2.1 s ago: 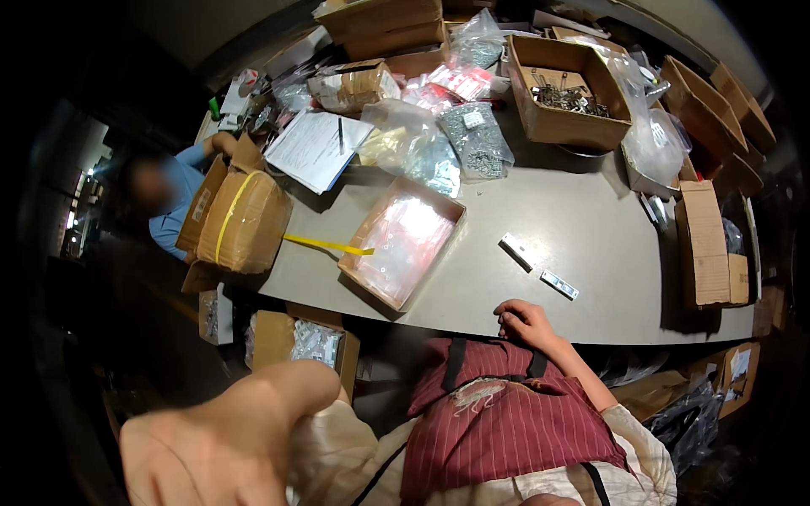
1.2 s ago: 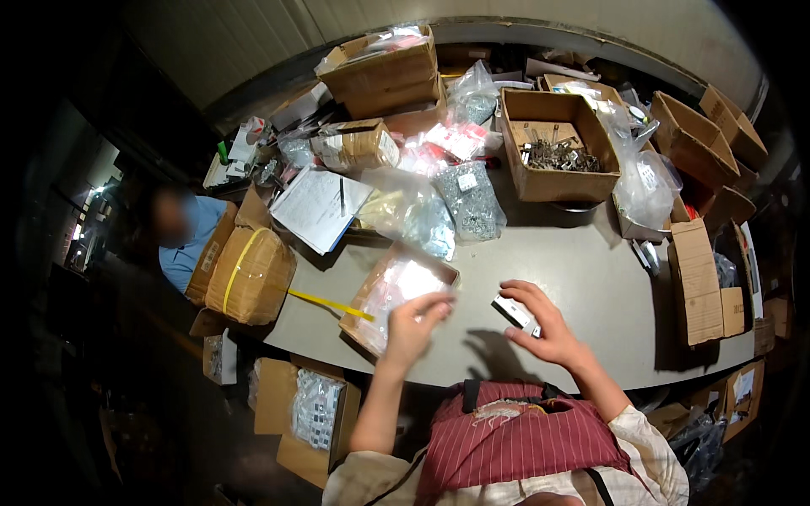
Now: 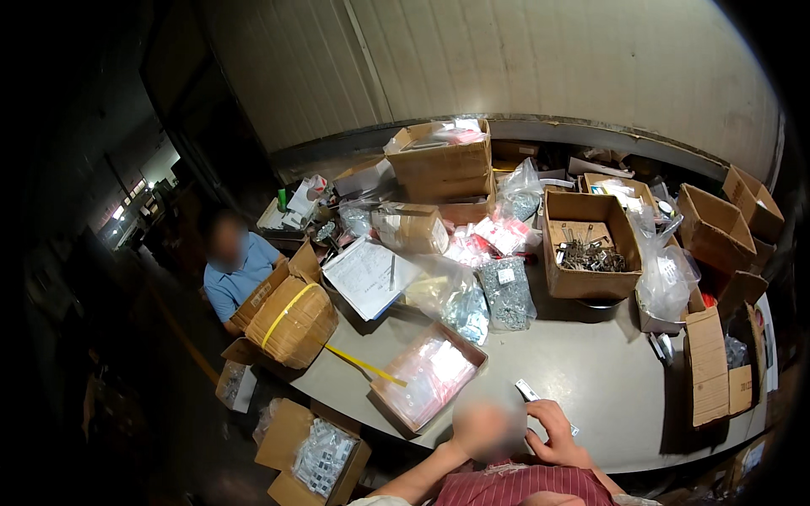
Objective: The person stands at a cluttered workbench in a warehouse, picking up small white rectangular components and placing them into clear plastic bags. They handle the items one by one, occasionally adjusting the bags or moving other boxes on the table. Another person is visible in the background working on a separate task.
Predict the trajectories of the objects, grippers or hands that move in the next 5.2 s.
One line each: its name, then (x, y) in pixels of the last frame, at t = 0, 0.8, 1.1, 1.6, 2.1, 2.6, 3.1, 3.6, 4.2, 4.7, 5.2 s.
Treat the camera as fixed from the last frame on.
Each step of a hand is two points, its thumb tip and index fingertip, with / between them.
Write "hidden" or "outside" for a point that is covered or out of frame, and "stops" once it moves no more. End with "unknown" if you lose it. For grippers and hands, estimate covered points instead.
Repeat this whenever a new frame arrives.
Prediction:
small clear zip bag: hidden hidden hidden (494, 414) (497, 416) (495, 415) (494, 412) (494, 412) (493, 413) (494, 410) (529, 406)
pinch of small screws: hidden hidden hidden (513, 325) (527, 337) (554, 352) (549, 352) (546, 356) (558, 375) (562, 372) (536, 398)
left hand: (518, 420)/(503, 421) (505, 431)/(517, 409) (506, 430)/(517, 416) (498, 414)/(498, 406) (500, 417)/(498, 411) (499, 414)/(498, 407) (498, 412)/(498, 406) (497, 412)/(498, 406) (495, 413)/(496, 408) (499, 416)/(500, 407) (540, 419)/(547, 406)
right hand: (527, 432)/(524, 412) (519, 463)/(501, 436) (517, 459)/(501, 438) (515, 347)/(513, 326) (522, 369)/(527, 342) (557, 369)/(561, 345) (553, 358)/(550, 351) (553, 364)/(548, 358) (561, 386)/(564, 380) (566, 379)/(566, 380) (546, 400)/(538, 402)

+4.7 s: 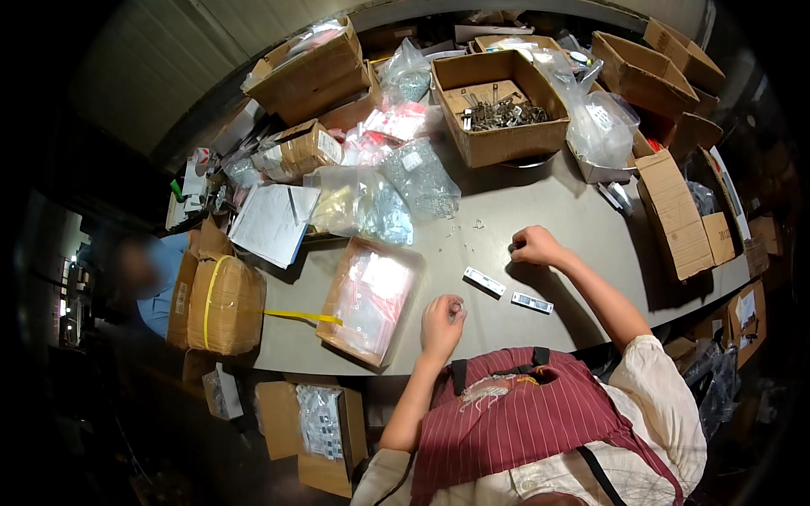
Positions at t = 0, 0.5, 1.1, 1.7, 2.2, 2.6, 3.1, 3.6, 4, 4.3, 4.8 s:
stacked pair of white rectangular components: (483, 282) (483, 282) (483, 282) (481, 267) (484, 274) (469, 282) (481, 301) (476, 305) (483, 307) (478, 309) (483, 301)
small clear zip bag: (454, 310) (489, 296) (465, 307) (488, 296) (477, 295) (445, 326) (478, 318) (482, 321) (473, 308) (470, 308) hidden
pinch of small screws: (513, 247) (492, 287) (462, 310) (487, 299) hidden hidden hidden hidden hidden hidden hidden
left hand: (461, 314)/(459, 304) (505, 306)/(508, 289) (485, 311)/(481, 297) (497, 301)/(494, 284) (489, 302)/(485, 282) (448, 308)/(445, 301) (478, 306)/(477, 299) (473, 305)/(470, 296) (481, 310)/(477, 299) (476, 311)/(470, 296) (481, 311)/(478, 298)
right hand: (520, 253)/(520, 254) (504, 286)/(496, 290) (507, 256)/(504, 250) (491, 262)/(489, 262) (494, 278)/(491, 269) (473, 291)/(482, 281) (483, 316)/(494, 303) (481, 314)/(484, 309) (488, 316)/(488, 303) (487, 310)/(486, 302) (492, 308)/(496, 299)

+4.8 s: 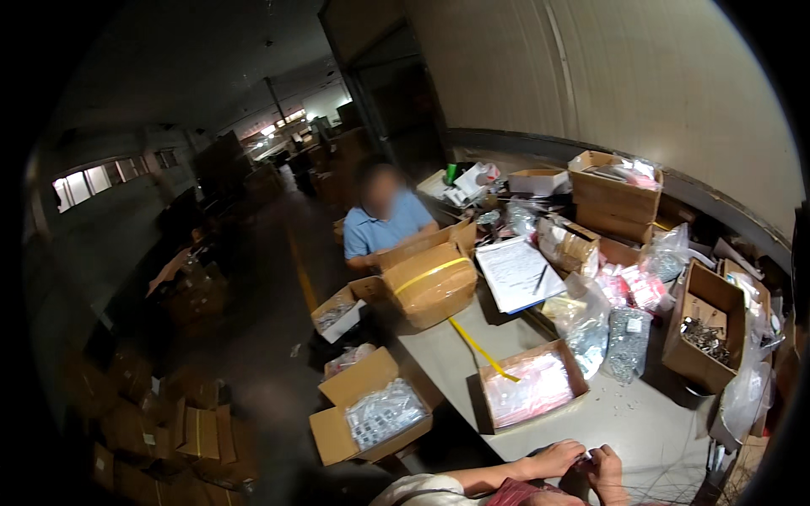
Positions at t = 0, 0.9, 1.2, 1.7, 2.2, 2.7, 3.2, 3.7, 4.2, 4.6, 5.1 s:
stacked pair of white rectangular components: (587, 455) (587, 455) (593, 454) (588, 455) (597, 453) (607, 451) (618, 449) (645, 433) (622, 447) (604, 466) (591, 470)
small clear zip bag: hidden hidden hidden hidden hidden hidden (579, 460) (588, 462) (593, 460) (585, 482) (578, 485)
left hand: (574, 462)/(582, 452) (573, 458)/(587, 450) (582, 454)/(591, 449) (574, 458)/(582, 452) (572, 462)/(583, 455) (575, 460)/(586, 450) (569, 458)/(574, 445) (602, 467)/(602, 467) (601, 472)/(599, 468) (601, 480)/(596, 492) (597, 484)/(595, 490)
right hand: (582, 467)/(592, 463) (588, 463)/(591, 456) (592, 466)/(596, 457) (589, 469)/(592, 457) (589, 465)/(589, 455) (594, 463)/(595, 455) (613, 460)/(624, 448) (637, 442)/(645, 431) (616, 451)/(626, 438) (609, 451)/(612, 452) (601, 449)/(604, 450)

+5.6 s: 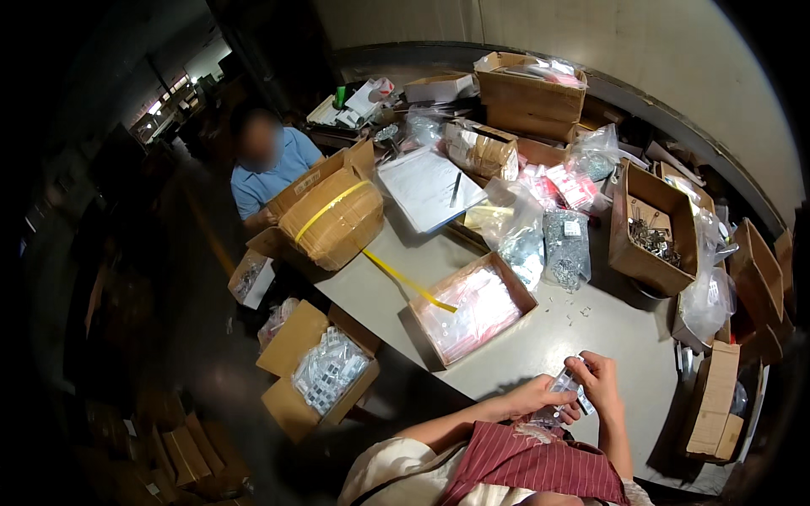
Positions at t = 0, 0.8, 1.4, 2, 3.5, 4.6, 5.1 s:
small clear zip bag: (556, 400) (562, 400) (555, 401) (548, 397) (556, 397) (570, 377) (578, 376)
left hand: (574, 394)/(574, 405) (574, 400)/(577, 408) (570, 402)/(574, 400) (563, 394)/(571, 395) (578, 381)/(580, 397) (558, 392)/(562, 386) (560, 380)/(558, 385)
right hand: (568, 361)/(579, 375) (565, 367)/(567, 360) (567, 376)/(568, 364) (565, 375)/(571, 366) (571, 397)/(574, 383) (591, 368)/(591, 366) (602, 370)/(603, 368)

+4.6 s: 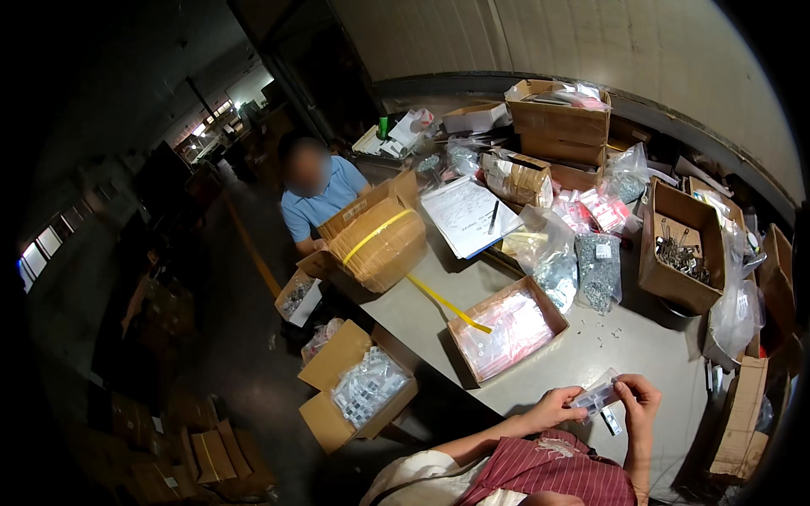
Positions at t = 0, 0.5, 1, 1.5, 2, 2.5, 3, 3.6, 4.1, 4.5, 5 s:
stacked pair of white rectangular components: (596, 398) (602, 396) (609, 395) (599, 399) (595, 409) (575, 411) hidden hidden hidden (558, 411) (562, 417)
small clear zip bag: (597, 396) (604, 394) (608, 394) (599, 395) (594, 404) (577, 407) (573, 405) (569, 404) (564, 410) (559, 409) (563, 414)
left hand: (585, 411)/(589, 405) (587, 398)/(585, 404) (592, 401)/(598, 413) (583, 414)/(591, 407) (577, 423)/(586, 414) (564, 419)/(575, 404) (566, 396)/(565, 390) (563, 396)/(563, 390) (561, 396)/(559, 392) (556, 391)/(553, 388) (563, 394)/(561, 391)
right hand: (617, 387)/(617, 384) (627, 387)/(629, 386) (629, 381)/(628, 374) (612, 389)/(615, 382) (605, 395)/(610, 391) (590, 409)/(590, 401) (582, 404)/(583, 397) (572, 403)/(574, 396) (567, 420)/(573, 411) (570, 419)/(573, 410) (573, 431)/(577, 421)

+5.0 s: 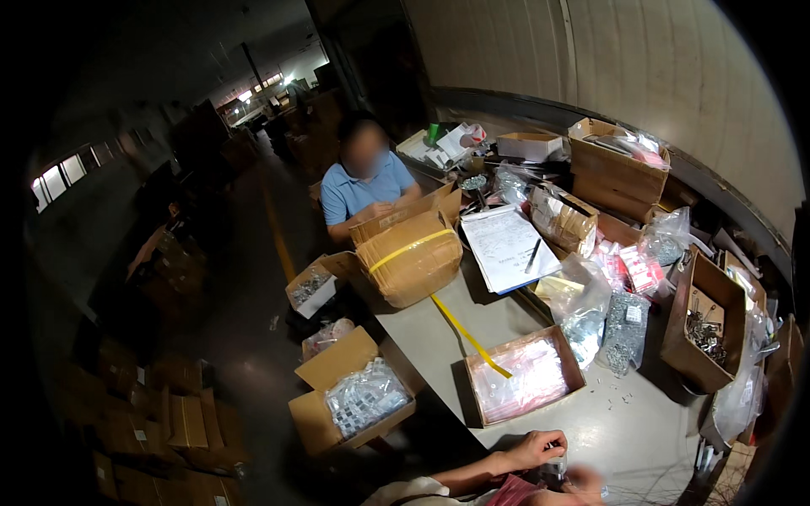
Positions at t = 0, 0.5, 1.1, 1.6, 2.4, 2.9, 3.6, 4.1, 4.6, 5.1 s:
stacked pair of white rectangular components: (554, 469) (563, 468) (558, 458) (563, 457) (435, 442) (368, 378) hidden hidden hidden hidden
single white rectangular component: (601, 482) (601, 482) (601, 482) (601, 482) (601, 482) (601, 482) (601, 482) (609, 465) (640, 441) (640, 441)
small clear zip bag: (556, 467) (566, 464) (561, 454) (566, 454) (434, 440) (367, 376) hidden hidden hidden hidden
small clear zip bag: hidden hidden hidden hidden hidden hidden hidden hidden (533, 365) (575, 446)
left hand: (562, 449)/(561, 446) (568, 469)/(568, 459) (565, 451)/(566, 445) (564, 451)/(569, 443) (433, 439)/(440, 437) (356, 382)/(365, 374) (507, 408)/(515, 405) (541, 393)/(545, 373) (542, 382)/(538, 380) (567, 441)/(571, 435)
right hand: (560, 484)/(566, 475) (588, 469)/(590, 469) (568, 464)/(570, 460) (557, 474)/(560, 465) (528, 467)/(524, 469) (499, 454)/(496, 452) (530, 473)/(528, 469) (600, 476)/(615, 464) (595, 466)/(599, 459) (572, 456)/(575, 438)

